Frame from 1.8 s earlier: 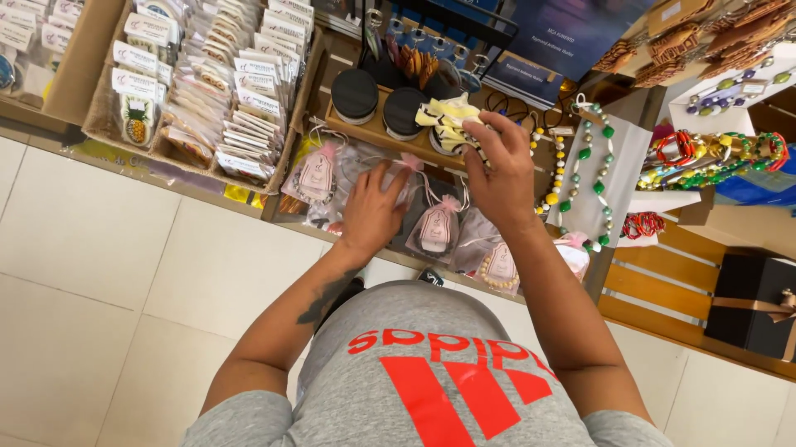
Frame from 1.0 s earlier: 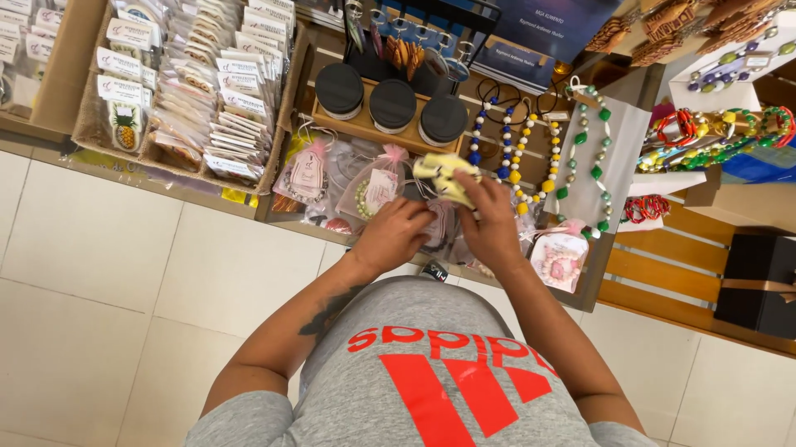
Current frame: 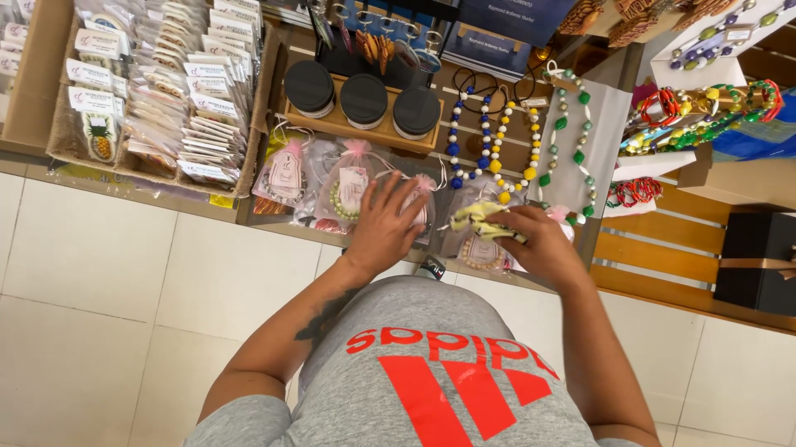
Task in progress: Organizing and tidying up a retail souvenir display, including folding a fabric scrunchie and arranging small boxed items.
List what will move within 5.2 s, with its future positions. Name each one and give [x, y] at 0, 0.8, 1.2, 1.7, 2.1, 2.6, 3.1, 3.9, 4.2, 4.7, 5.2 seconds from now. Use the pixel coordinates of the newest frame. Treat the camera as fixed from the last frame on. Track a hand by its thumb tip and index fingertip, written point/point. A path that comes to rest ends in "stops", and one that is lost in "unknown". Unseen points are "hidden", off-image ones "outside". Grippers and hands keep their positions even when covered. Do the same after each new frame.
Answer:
yellow striped cloth: [483, 221] [496, 158] [490, 146] [442, 115] [421, 127] [431, 159] [431, 122] [372, 115] [320, 153] [326, 134] [288, 141]
left hand: [420, 227]/[422, 195] [447, 223]/[456, 191] [447, 217]/[454, 186] [411, 168]/[401, 124] [403, 159]/[383, 107] [415, 170]/[403, 144] [393, 156]/[378, 130] [345, 173]/[334, 139] [334, 192]/[290, 133] [328, 200]/[265, 120] [296, 178]/[240, 115]
right hand: [498, 243]/[489, 219] [502, 193]/[502, 170] [494, 178]/[497, 155] [453, 148]/[457, 119] [429, 153]/[432, 126] [422, 185]/[438, 151] [449, 148]/[432, 114] [394, 146]/[378, 105] [350, 173]/[320, 139] [343, 143]/[330, 105] [310, 151]/[284, 114]

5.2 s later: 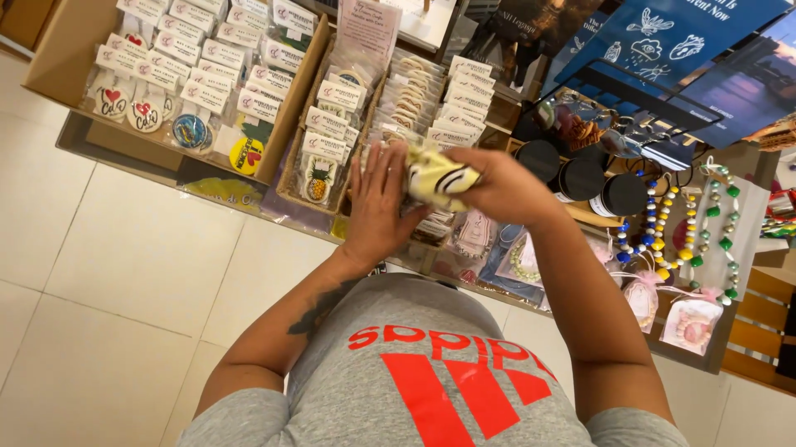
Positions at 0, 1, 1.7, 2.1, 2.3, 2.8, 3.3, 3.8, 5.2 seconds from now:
yellow striped cloth: [438, 176] [417, 106] [395, 165] [431, 72] [353, 159] [395, 111] [494, 83] [535, 63] [463, 146]
left hand: [429, 210]/[399, 146] [414, 204]/[368, 147] [417, 203]/[369, 147] [407, 199]/[345, 147] [397, 194]/[336, 154] [396, 195]/[332, 148] [430, 203]/[385, 141] [431, 209]/[394, 148] [439, 207]/[401, 145]
right hand: [458, 189]/[440, 151] [428, 122]/[423, 83] [416, 165]/[398, 127] [427, 94]/[427, 56] [366, 167]/[352, 136] [410, 130]/[396, 83] [486, 95]/[488, 66] [527, 71]/[536, 50] [488, 155]/[480, 113]

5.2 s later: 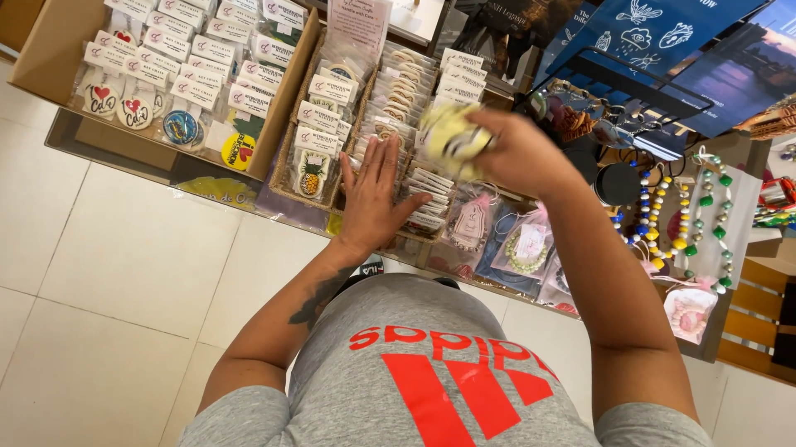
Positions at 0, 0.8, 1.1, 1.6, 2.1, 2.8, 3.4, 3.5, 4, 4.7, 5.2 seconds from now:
yellow striped cloth: [453, 138] [427, 125] [415, 107] [415, 86] [445, 84] [420, 112] [408, 137] [412, 139] [382, 125] [339, 117] [328, 89]
left hand: [429, 200]/[391, 137] [392, 170]/[384, 145] [398, 183]/[365, 137] [402, 185]/[365, 139] [399, 184]/[372, 146] [399, 180]/[375, 142] [399, 175]/[371, 140] [398, 177]/[369, 140] [378, 189]/[359, 132] [315, 159]/[320, 118] [312, 148]/[311, 99]
right hand: [478, 147]/[469, 105] [441, 127]/[442, 94] [435, 128]/[430, 89] [433, 107]/[431, 67] [466, 103]/[469, 67] [449, 157]/[431, 121] [441, 172]/[419, 144] [440, 168]/[419, 138] [411, 161]/[394, 127] [355, 151]/[343, 117] [338, 127]/[322, 87]

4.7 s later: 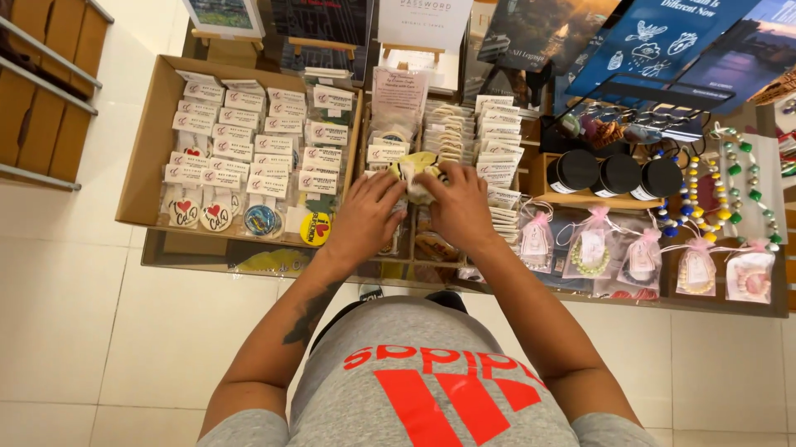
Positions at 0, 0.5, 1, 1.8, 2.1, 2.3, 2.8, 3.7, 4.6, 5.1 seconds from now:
yellow striped cloth: [415, 174] [402, 153] [414, 179] [433, 166] [470, 194] [515, 200] [520, 196] [530, 193] [532, 185] [529, 195]
woven tray of packaged magnets: [438, 184] [438, 184] [438, 184] [438, 184] [438, 184] [438, 184] [438, 184] [467, 185] [462, 185] [454, 192]
left hand: [400, 215]/[399, 180] [390, 206]/[384, 165] [389, 204]/[384, 173] [395, 210]/[394, 180] [403, 209]/[402, 180] [420, 223]/[408, 183] [428, 222]/[386, 180] [429, 212]/[386, 175] [405, 216]/[368, 193] [376, 217]/[378, 206]
right hand: [434, 199]/[420, 173] [415, 183]/[399, 153] [429, 199]/[427, 169] [448, 194]/[439, 165] [495, 192]/[491, 168] [542, 190]/[541, 175] [531, 206]/[535, 193] [541, 202]/[536, 193] [541, 200]/[541, 184] [537, 207]/[538, 185]

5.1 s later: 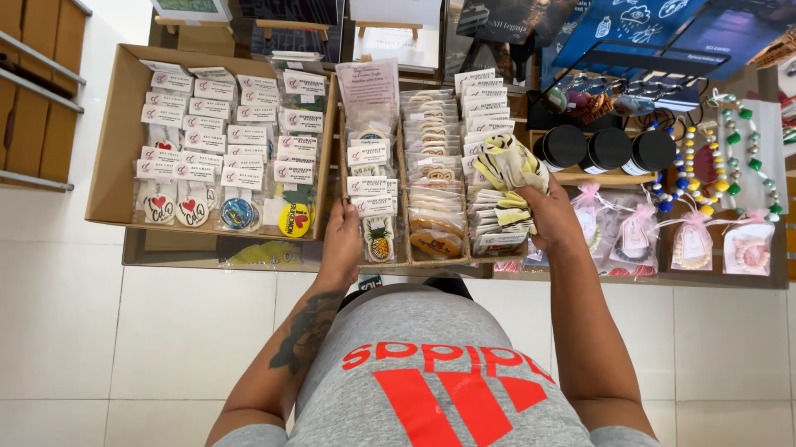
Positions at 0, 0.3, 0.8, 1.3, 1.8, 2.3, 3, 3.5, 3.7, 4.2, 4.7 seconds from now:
yellow striped cloth: [510, 173] [515, 182] [565, 216] [705, 272] outside outside outside outside outside outside outside
woven tray of packaged magnets: [432, 174] [429, 178] [464, 193] [597, 230] [740, 267] outside outside outside outside outside [769, 191]
left hand: [352, 205]/[355, 192] [344, 215]/[350, 196] [358, 227]/[360, 197] [497, 249]/[495, 218] [648, 267]/[642, 239] [780, 250]/[773, 224] outside outside outside/[773, 209] [756, 198]/[738, 190] [733, 195]/[717, 188]
right hand: [518, 184]/[519, 162] [522, 198]/[526, 171] [568, 234]/[577, 195] [706, 290]/[716, 254] outside outside outside outside outside outside outside

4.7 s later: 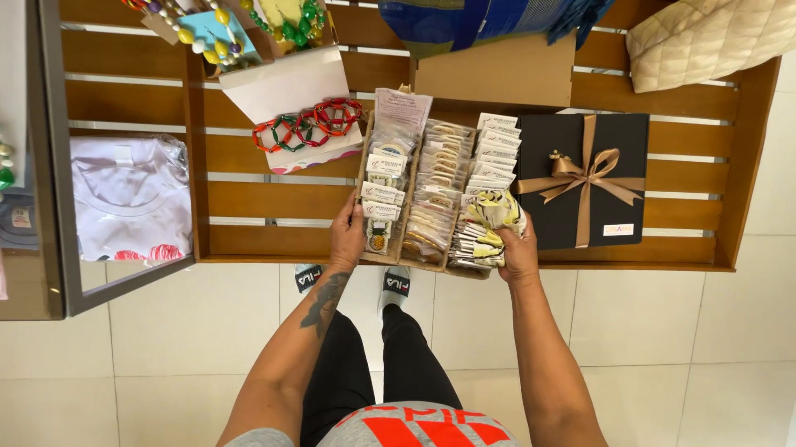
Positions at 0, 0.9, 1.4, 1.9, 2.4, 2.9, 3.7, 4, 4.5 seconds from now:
yellow striped cloth: [495, 219] [487, 208] [480, 215] [245, 333] outside outside outside outside outside
woven tray of packaged magnets: [438, 194] [441, 193] [437, 199] [442, 252] stops
left hand: [360, 206]/[357, 191] [367, 205]/[363, 190] [389, 215]/[366, 197] [219, 329]/[229, 272] outside outside outside outside outside
right hand: [496, 227]/[505, 205] [491, 216]/[497, 196] [475, 224]/[501, 197] [257, 358]/[261, 288] outside outside outside outside outside

